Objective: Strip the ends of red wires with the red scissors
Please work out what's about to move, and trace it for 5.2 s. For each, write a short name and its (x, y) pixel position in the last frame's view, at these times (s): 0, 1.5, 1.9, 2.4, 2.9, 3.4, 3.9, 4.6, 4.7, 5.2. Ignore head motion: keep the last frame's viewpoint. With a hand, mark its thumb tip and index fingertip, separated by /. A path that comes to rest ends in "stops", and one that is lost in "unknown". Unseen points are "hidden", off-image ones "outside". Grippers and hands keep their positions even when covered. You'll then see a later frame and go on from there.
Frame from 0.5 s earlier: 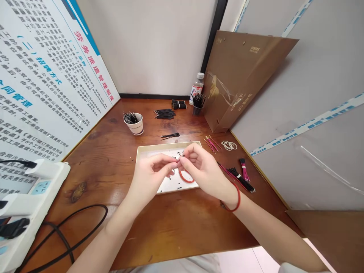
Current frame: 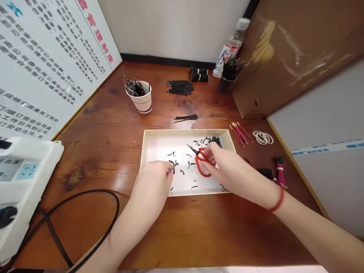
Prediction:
red-handled scissors: (202, 160) (181, 145) (190, 168) (189, 171) (188, 170) (188, 167) (205, 167) (202, 179) stops
red wire with black tip: (171, 167) (155, 149) (168, 165) (167, 164) (168, 164) (168, 164) (171, 164) (183, 177) (184, 178) (184, 184)
left hand: (166, 169)/(173, 175) (152, 153)/(156, 150) (160, 169)/(167, 173) (161, 168)/(167, 176) (159, 170)/(166, 174) (161, 169)/(168, 174) (170, 166)/(172, 170) (192, 166)/(189, 165) (192, 168)/(190, 167) (190, 171)/(193, 172)
right hand: (201, 161)/(205, 163) (172, 143)/(181, 145) (192, 170)/(200, 170) (190, 172)/(199, 173) (190, 171)/(200, 171) (190, 167)/(202, 165) (201, 167)/(211, 170) (199, 164)/(193, 165) (193, 162)/(188, 163) (190, 169)/(188, 171)

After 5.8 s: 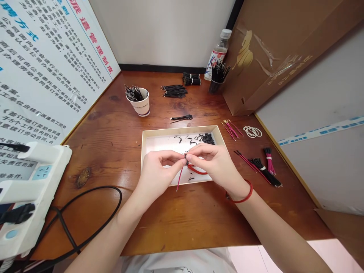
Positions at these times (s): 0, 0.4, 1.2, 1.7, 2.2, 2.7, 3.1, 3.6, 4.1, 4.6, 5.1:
red wire with black tip: (181, 172) (181, 171) (177, 170) (177, 173) (188, 151) (185, 158) (185, 151) (179, 145) (172, 146) (174, 146) (168, 144)
left hand: (187, 161)/(189, 162) (182, 160)/(188, 161) (181, 158)/(185, 163) (184, 160)/(185, 164) (181, 156)/(186, 159) (183, 159)/(187, 164) (187, 157)/(186, 155) (185, 157)/(182, 156) (185, 156)/(181, 152) (189, 161)/(182, 161) (179, 154)/(176, 152)
right hand: (186, 157)/(186, 162) (186, 159)/(185, 160) (188, 159)/(185, 164) (185, 160)/(185, 162) (190, 155)/(187, 161) (188, 157)/(185, 164) (191, 158)/(186, 165) (186, 162)/(181, 163) (185, 161)/(184, 167) (184, 161)/(181, 172) (190, 152)/(188, 158)

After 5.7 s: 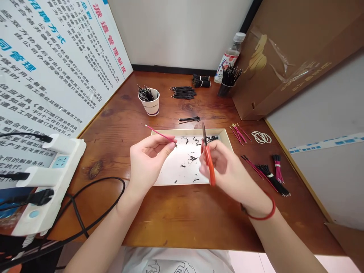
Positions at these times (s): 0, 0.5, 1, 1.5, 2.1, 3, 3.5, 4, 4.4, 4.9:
red-handled scissors: (208, 155) (195, 178) (194, 177) (195, 177) (195, 177) (200, 175) (205, 155) stops
red wire with black tip: (163, 136) (160, 150) (162, 153) (163, 152) (162, 152) (156, 137) (178, 146) (184, 151) (189, 149) (188, 152)
left hand: (177, 144)/(175, 140) (163, 144)/(175, 142) (165, 145)/(176, 145) (167, 144)/(176, 144) (166, 145)/(176, 146) (172, 142)/(170, 140) (189, 153)/(171, 148) (194, 159)/(190, 161) (188, 159)/(190, 166) (188, 161)/(188, 167)
right hand: (196, 165)/(207, 160) (188, 178)/(196, 180) (186, 178)/(195, 180) (186, 177)/(197, 180) (187, 178)/(198, 180) (193, 171)/(203, 175) (191, 156)/(186, 154) (194, 157)/(194, 164) (195, 157)/(195, 165) (227, 137)/(223, 139)

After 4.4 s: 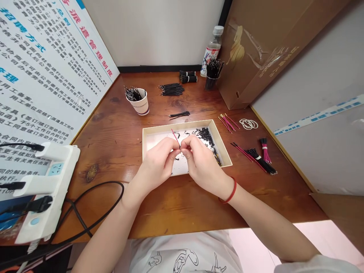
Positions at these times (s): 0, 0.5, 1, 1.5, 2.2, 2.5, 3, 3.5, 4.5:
red-handled scissors: (194, 145) (194, 145) (194, 145) (194, 145) (194, 145) (194, 145) (190, 148) (199, 144) (190, 167)
red wire with black tip: (177, 140) (176, 142) (177, 138) (174, 140) (188, 132) (181, 135) (162, 133) (165, 133) (148, 133)
left hand: (177, 149)/(180, 156) (177, 151)/(178, 156) (177, 148)/(181, 155) (176, 146)/(178, 150) (180, 146)/(179, 145) (181, 146)/(181, 147) (173, 139)/(170, 141) (174, 138)/(174, 142) (162, 134)/(162, 136)
right hand: (184, 147)/(185, 154) (214, 126)/(210, 128) (178, 151)/(185, 163) (181, 155)/(188, 167) (185, 147)/(183, 159) (179, 152)/(180, 167) (193, 148)/(195, 149) (180, 146)/(192, 144) (173, 166)/(193, 174)

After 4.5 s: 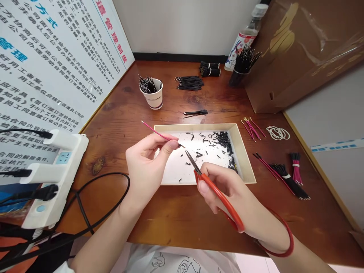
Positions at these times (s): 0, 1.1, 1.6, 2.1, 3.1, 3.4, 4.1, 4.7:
red-handled scissors: (212, 189) (212, 190) (209, 188) (209, 157) (212, 159) stops
red wire with black tip: (162, 136) (176, 151) (166, 140) (174, 140) (181, 144) (183, 145) (178, 144) (174, 142)
left hand: (178, 138)/(177, 140) (176, 149)/(189, 156) (179, 144)/(180, 149) (185, 144)/(185, 151) (191, 154)/(191, 161) (189, 155)/(191, 159) (189, 151)/(190, 154) (185, 148)/(186, 151)
right hand: (191, 185)/(211, 195) (186, 186)/(212, 193) (186, 190)/(213, 193) (211, 157)/(213, 163) (194, 160)/(195, 170) (195, 161)/(195, 170) (194, 158)/(194, 169) (192, 157)/(189, 165)

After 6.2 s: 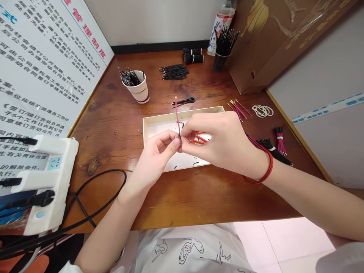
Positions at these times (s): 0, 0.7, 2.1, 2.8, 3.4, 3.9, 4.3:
red-handled scissors: (198, 140) (198, 140) (198, 140) (198, 140) (198, 140) (198, 140) (197, 130)
red wire with black tip: (179, 125) (177, 122) (188, 127) (242, 109) (245, 110) hidden hidden
red wire with black tip: hidden hidden hidden hidden (256, 133) (182, 137) (175, 143)
left hand: (184, 135)/(184, 147) (187, 135)/(181, 148) (182, 140)/(179, 150) (193, 169)/(199, 169) (199, 163)/(202, 160) (180, 142)/(181, 139) (169, 149)/(173, 157)
right hand: (183, 137)/(189, 146) (180, 134)/(180, 142) (225, 111)/(222, 115) (248, 109)/(245, 111) (262, 132)/(261, 138) (182, 140)/(185, 142) (202, 135)/(200, 134)

